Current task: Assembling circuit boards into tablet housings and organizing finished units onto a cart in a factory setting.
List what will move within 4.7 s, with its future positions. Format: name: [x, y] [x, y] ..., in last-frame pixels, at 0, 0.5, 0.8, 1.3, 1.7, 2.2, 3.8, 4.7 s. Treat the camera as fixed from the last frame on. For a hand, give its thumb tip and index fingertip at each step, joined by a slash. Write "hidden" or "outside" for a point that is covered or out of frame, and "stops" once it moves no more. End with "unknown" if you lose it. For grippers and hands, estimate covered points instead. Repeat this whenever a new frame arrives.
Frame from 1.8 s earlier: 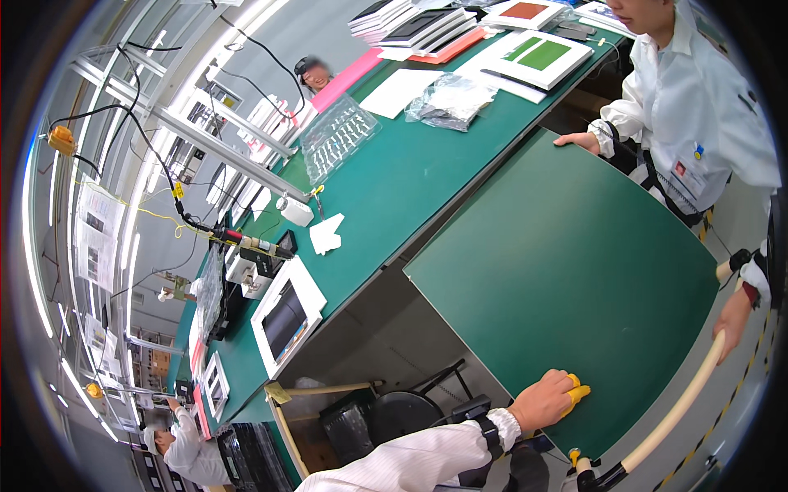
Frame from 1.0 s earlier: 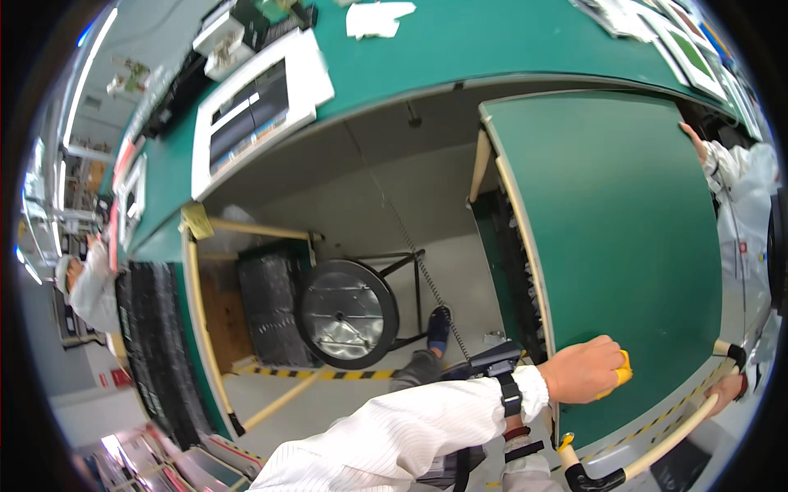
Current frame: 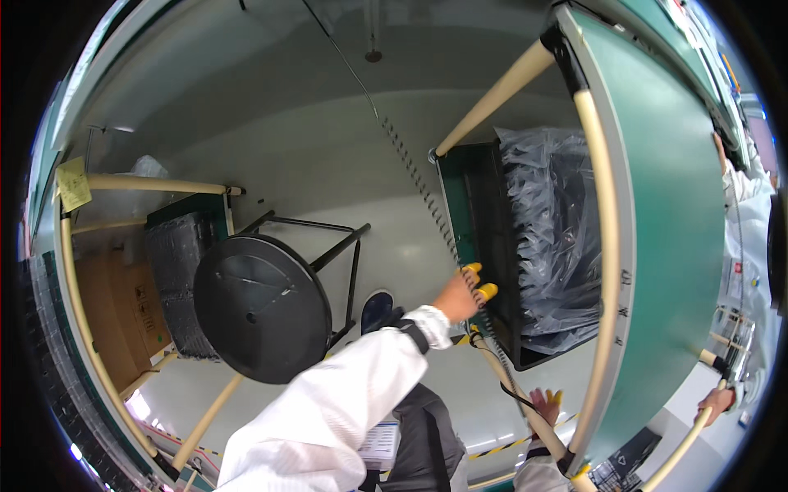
black bin of plastic-bagged parts: [548, 246] [551, 269] [568, 281] [560, 273] [563, 260] [564, 233] [514, 118] [504, 49]
green-topped cart with beige tube frame: [665, 252] [665, 252] [665, 252] [665, 252] [665, 252] [665, 331] [661, 314] [661, 314]
left hand: [504, 290]/[489, 266] [537, 273]/[519, 257] [535, 240]/[522, 230] [477, 104]/[484, 95] [511, 145]/[516, 141] [519, 157]/[518, 156] [464, 105]/[452, 101] [472, 103]/[471, 97]
right hand: [556, 400]/[553, 392] [569, 351]/[569, 340] [572, 331]/[569, 322] [568, 311]/[565, 304] [565, 321]/[562, 312] [515, 409]/[519, 407] [566, 200]/[561, 202] [525, 123]/[531, 113]

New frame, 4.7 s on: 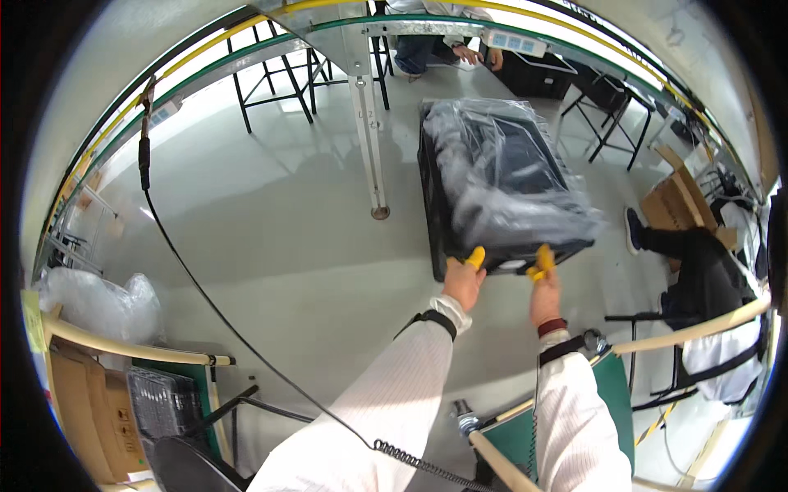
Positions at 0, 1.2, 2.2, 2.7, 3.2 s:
black bin of plastic-bagged parts: [505, 184] [525, 164] hidden hidden hidden
green-topped cart with beige tube frame: [665, 424] [713, 400] stops
round black stool: [191, 470] [231, 489] outside outside outside
left hand: [469, 260]/[466, 251] outside/[283, 481] outside/[292, 487] outside unknown
right hand: [533, 272]/[536, 256] [528, 386]/[537, 361] outside unknown

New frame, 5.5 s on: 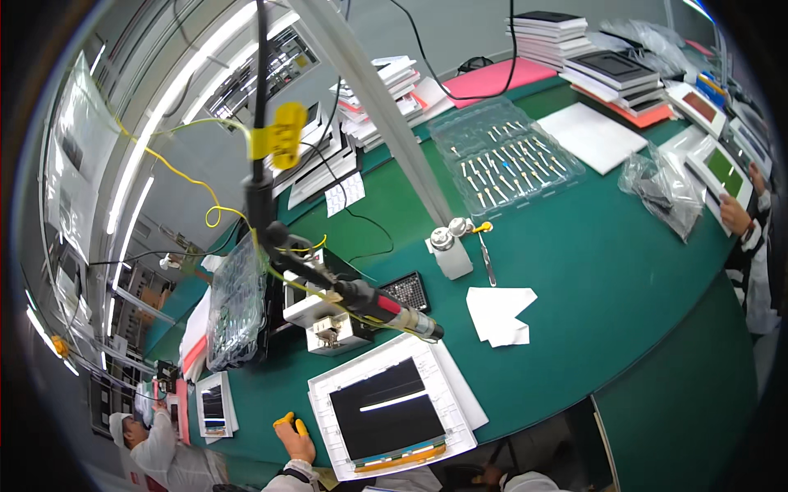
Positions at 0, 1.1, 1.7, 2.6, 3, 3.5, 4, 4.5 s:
white tablet housing with black screen: [388, 410] [388, 410] [388, 410] [392, 404] [394, 406] [396, 403] [399, 399] [402, 397]
left hand: [298, 423]/[293, 418] [290, 394]/[281, 385] [300, 389]/[295, 381] [321, 408]/[320, 401] [324, 412]/[321, 404] [332, 411]/[324, 404] [327, 411]/[321, 401] [323, 410]/[319, 400]
right hand: [469, 481]/[477, 472] [533, 481]/[539, 469] [519, 473]/[518, 457] [465, 406]/[475, 392] [470, 402]/[471, 389] [474, 395]/[467, 380] [474, 386]/[473, 371] [487, 384]/[485, 369]

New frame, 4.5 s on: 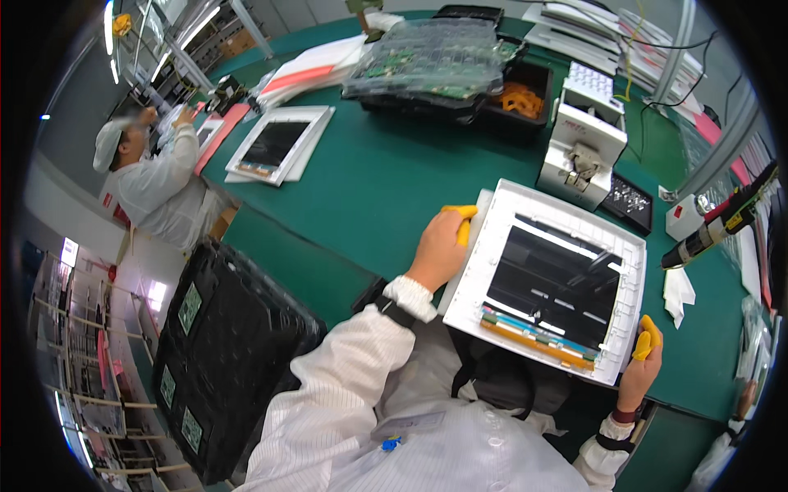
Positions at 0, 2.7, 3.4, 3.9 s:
left hand: [467, 228]/[470, 215] [458, 339]/[454, 312] [212, 302]/[193, 271] [218, 301]/[188, 258]

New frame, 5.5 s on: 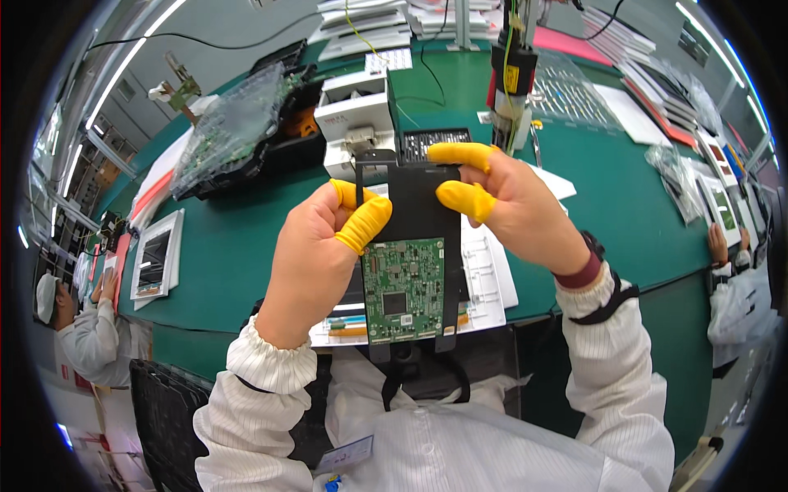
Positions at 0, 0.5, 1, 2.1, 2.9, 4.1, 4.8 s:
green circuit board on black plate: [410, 258] [443, 239] [440, 247] [437, 249] [438, 252] [442, 260] [440, 264]
left hand: [388, 209]/[381, 210] [389, 329]/[389, 292] [404, 340]/[414, 307] [415, 333]/[419, 314] [414, 329]/[416, 307] [422, 330]/[424, 305] [423, 331]/[427, 297]
right hand: [447, 196]/[440, 160] [456, 181]/[449, 175] [453, 194]/[447, 189] [449, 198]/[441, 193] [449, 202]/[444, 195] [454, 215]/[450, 206] [444, 220]/[427, 213]

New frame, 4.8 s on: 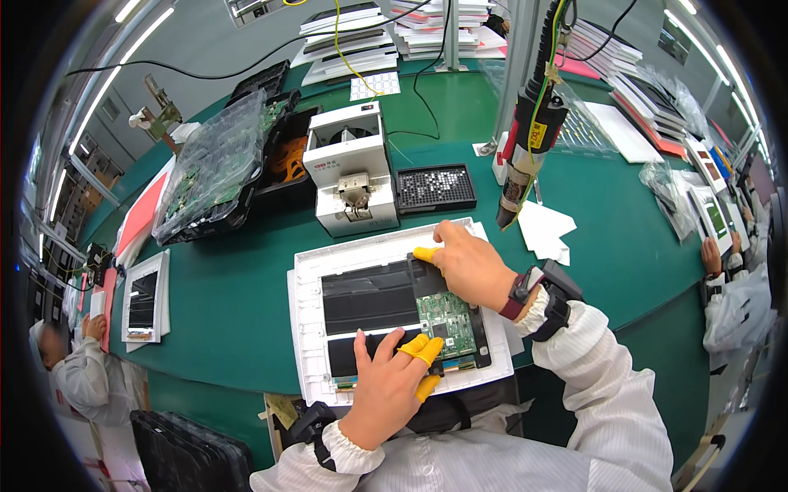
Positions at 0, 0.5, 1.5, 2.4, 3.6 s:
left hand: [433, 381]/[436, 349] [433, 371]/[440, 340] [197, 203]/[188, 197] [184, 182]/[174, 194] [451, 416]/[436, 371]
right hand: [446, 265]/[428, 257] [466, 262]/[447, 248] [540, 308]/[533, 304] [542, 312]/[537, 305] [528, 307]/[531, 278]

